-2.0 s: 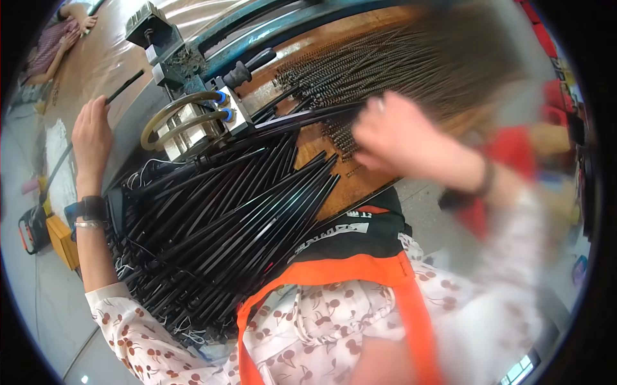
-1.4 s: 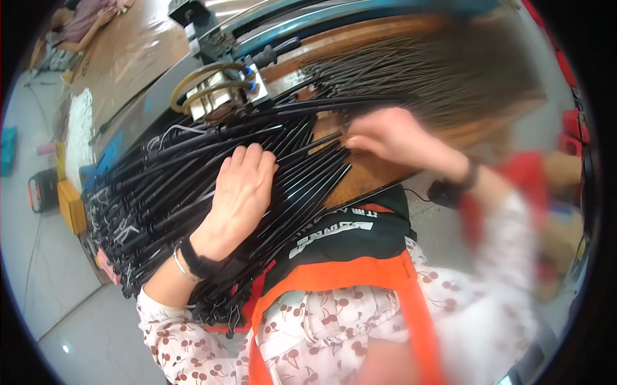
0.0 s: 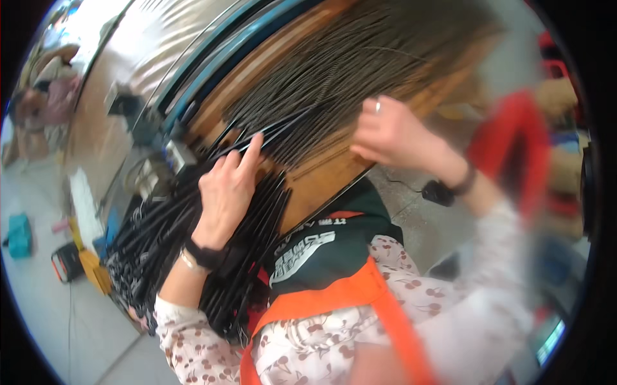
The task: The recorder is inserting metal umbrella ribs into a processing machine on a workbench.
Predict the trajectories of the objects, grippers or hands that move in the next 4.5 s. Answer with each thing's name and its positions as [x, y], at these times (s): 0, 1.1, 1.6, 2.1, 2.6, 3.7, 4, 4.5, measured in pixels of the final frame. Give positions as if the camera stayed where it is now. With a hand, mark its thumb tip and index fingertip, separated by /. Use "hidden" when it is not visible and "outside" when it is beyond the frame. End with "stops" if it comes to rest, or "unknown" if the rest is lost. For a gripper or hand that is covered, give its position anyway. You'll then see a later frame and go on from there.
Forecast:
black umbrella shaft: [222, 162] [193, 216] [193, 216] hidden hidden hidden hidden hidden
black umbrella shaft: hidden [239, 216] [233, 208] [245, 181] [233, 163] [200, 183] [205, 177] [203, 169]
long metal coil spring: [400, 101] [352, 124] [349, 137] hidden hidden [297, 77] [282, 119] hidden
left hand: [254, 163]/[257, 135] [240, 220]/[234, 216] [260, 209]/[264, 188] [278, 164]/[273, 157] [252, 143]/[251, 139] [231, 164]/[221, 165] [233, 171]/[224, 166] [228, 178]/[222, 156]
right hand: [360, 147]/[365, 135] [285, 172]/[280, 161] [303, 183]/[270, 175] [336, 111]/[317, 104] [312, 82]/[290, 51] [287, 76]/[281, 58] [293, 140]/[256, 93] [369, 155]/[372, 148]

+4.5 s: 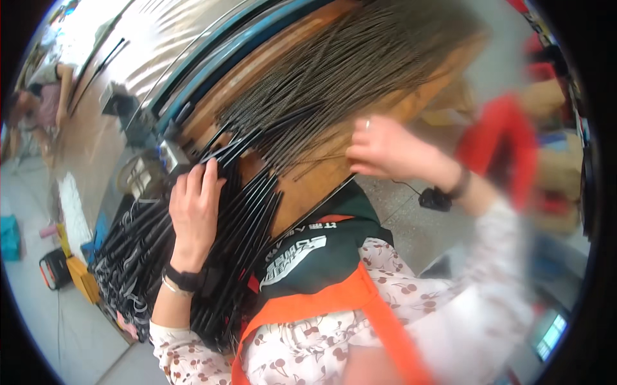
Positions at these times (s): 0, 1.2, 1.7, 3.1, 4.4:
black umbrella shaft: [193, 175] [181, 204] stops
black umbrella shaft: hidden [187, 233] [158, 189] [39, 242] [89, 201]
long metal coil spring: [395, 135] [319, 139] [281, 92] [145, 33] hidden
left hand: [219, 181]/[214, 158] [204, 230]/[200, 216] [176, 184]/[179, 162] [47, 222]/[40, 210] [115, 158]/[113, 152]
right hand: [358, 159]/[362, 151] [264, 172]/[261, 152] [264, 131]/[251, 91] [151, 90]/[152, 86] outside

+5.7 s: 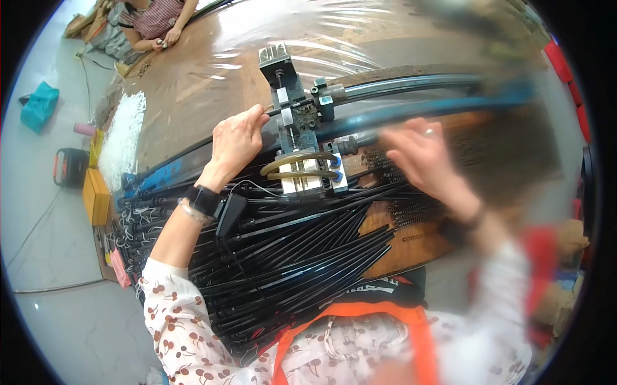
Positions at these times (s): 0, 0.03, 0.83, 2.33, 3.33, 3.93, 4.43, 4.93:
black umbrella shaft: [224, 134] [224, 133] [225, 110] hidden hidden hidden hidden hidden
black umbrella shaft: hidden hidden hidden [101, 175] [222, 122] [216, 140] [222, 135] [187, 120]
left hand: [268, 115]/[260, 118] [267, 116]/[258, 119] [231, 166]/[227, 154] [106, 165]/[99, 144] [272, 110]/[271, 108] [262, 119]/[255, 124] [263, 115]/[254, 120] [209, 117]/[207, 109]
right hand: [390, 151]/[388, 137] [386, 150]/[383, 136] [393, 191]/[396, 182] [273, 82]/[271, 84] [463, 77]/[460, 71] [422, 135]/[418, 122] [371, 150]/[367, 137] [390, 203]/[398, 196]

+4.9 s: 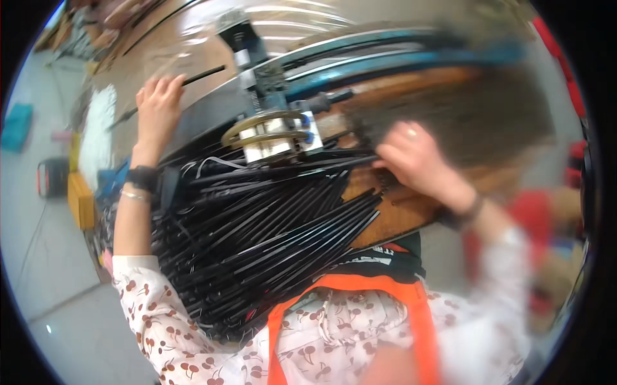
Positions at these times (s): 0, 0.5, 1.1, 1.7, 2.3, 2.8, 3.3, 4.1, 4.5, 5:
black umbrella shaft: [265, 171] [238, 108] [217, 106] [70, 129] [97, 169] [184, 91] [190, 103] [204, 104] [168, 103] [183, 76]
black umbrella shaft: [159, 93] [193, 61] stops
long metal coil spring: hidden [433, 91] [413, 66] outside [175, 22] hidden hidden hidden hidden hidden
long metal coil spring: hidden hidden hidden hidden hidden hidden hidden hidden [443, 182] [453, 171]
left hand: [179, 85]/[177, 77] [278, 112]/[307, 83] [257, 106]/[281, 82] [84, 111]/[80, 85] [110, 148]/[105, 129] [241, 70]/[240, 65] [242, 79]/[235, 84] [232, 77]/[230, 78] [191, 102]/[190, 100] [314, 207]/[314, 205]
right hand: [383, 166]/[391, 157] [409, 98]/[415, 75] [383, 93]/[387, 55] [270, 49]/[267, 45] [234, 72]/[239, 68] [458, 37]/[456, 32] [444, 49]/[434, 32] [357, 103]/[352, 88] [405, 201]/[402, 197] [399, 178]/[397, 168]

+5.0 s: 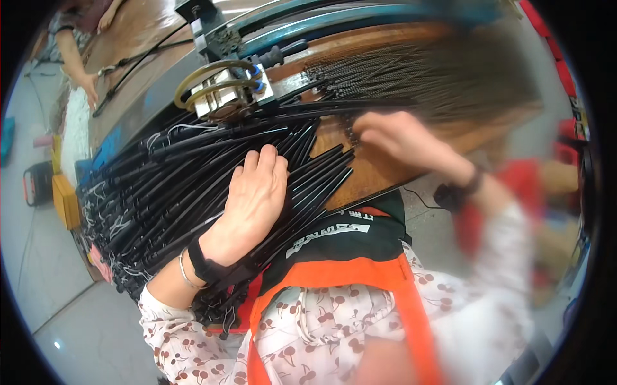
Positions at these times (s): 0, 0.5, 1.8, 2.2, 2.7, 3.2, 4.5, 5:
black umbrella shaft: [262, 188] [265, 179] [229, 42] [173, 53] [119, 77] [62, 164] [159, 91] [163, 95]
long metal coil spring: [424, 125] [423, 134] [426, 28] [411, 26] [367, 5] outside hidden hidden
left hand: [274, 177]/[274, 174] [293, 178]/[294, 166] [275, 28]/[289, 11] [236, 33]/[259, 10] [140, 53]/[148, 28] [56, 151]/[51, 137] [189, 56]/[192, 58] [188, 60]/[181, 66]
right hand: [364, 137]/[361, 127] [357, 145]/[350, 133] [408, 26]/[414, 9] [406, 43]/[397, 35] [389, 25]/[386, 3] [199, 39]/[198, 35] [408, 1]/outside [317, 63]/[310, 48]

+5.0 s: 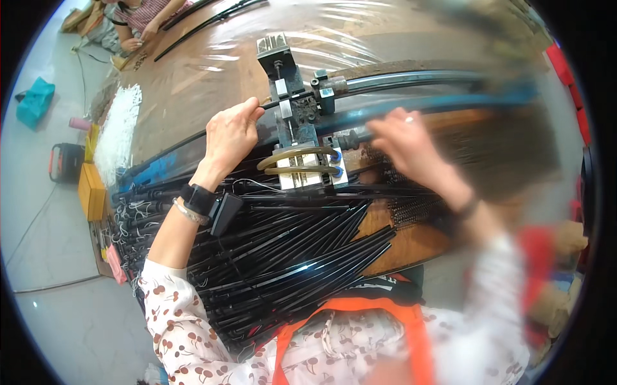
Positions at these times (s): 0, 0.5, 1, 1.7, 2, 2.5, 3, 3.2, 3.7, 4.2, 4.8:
black umbrella shaft: [220, 130] [160, 104] [196, 67] stops
black umbrella shaft: hidden [316, 258] [316, 245] [315, 237] [305, 237] [295, 215] [332, 225] [321, 203] [372, 107] [339, 99] [246, 115]
long metal coil spring: hidden [453, 216] [440, 208] [446, 216] hidden hidden hidden hidden [483, 135] [465, 123] [432, 123]
left hand: [260, 109]/[252, 114] [206, 101]/[205, 93] [333, 240]/[328, 240] [345, 238]/[349, 226] [362, 235]/[363, 221] [400, 197]/[396, 189] [420, 220]/[415, 210] [382, 183]/[385, 178] [388, 112]/[411, 103] [360, 102]/[383, 89] [258, 116]/[287, 97]
right hand: [379, 143]/[376, 129] [413, 227]/[414, 217] [397, 218]/[396, 211] [403, 220]/[396, 205] [417, 209]/[406, 192] [437, 158]/[433, 146] [451, 194]/[445, 175] [429, 184]/[435, 147] [461, 128]/[471, 101] [442, 132]/[452, 99] [407, 122]/[410, 91]

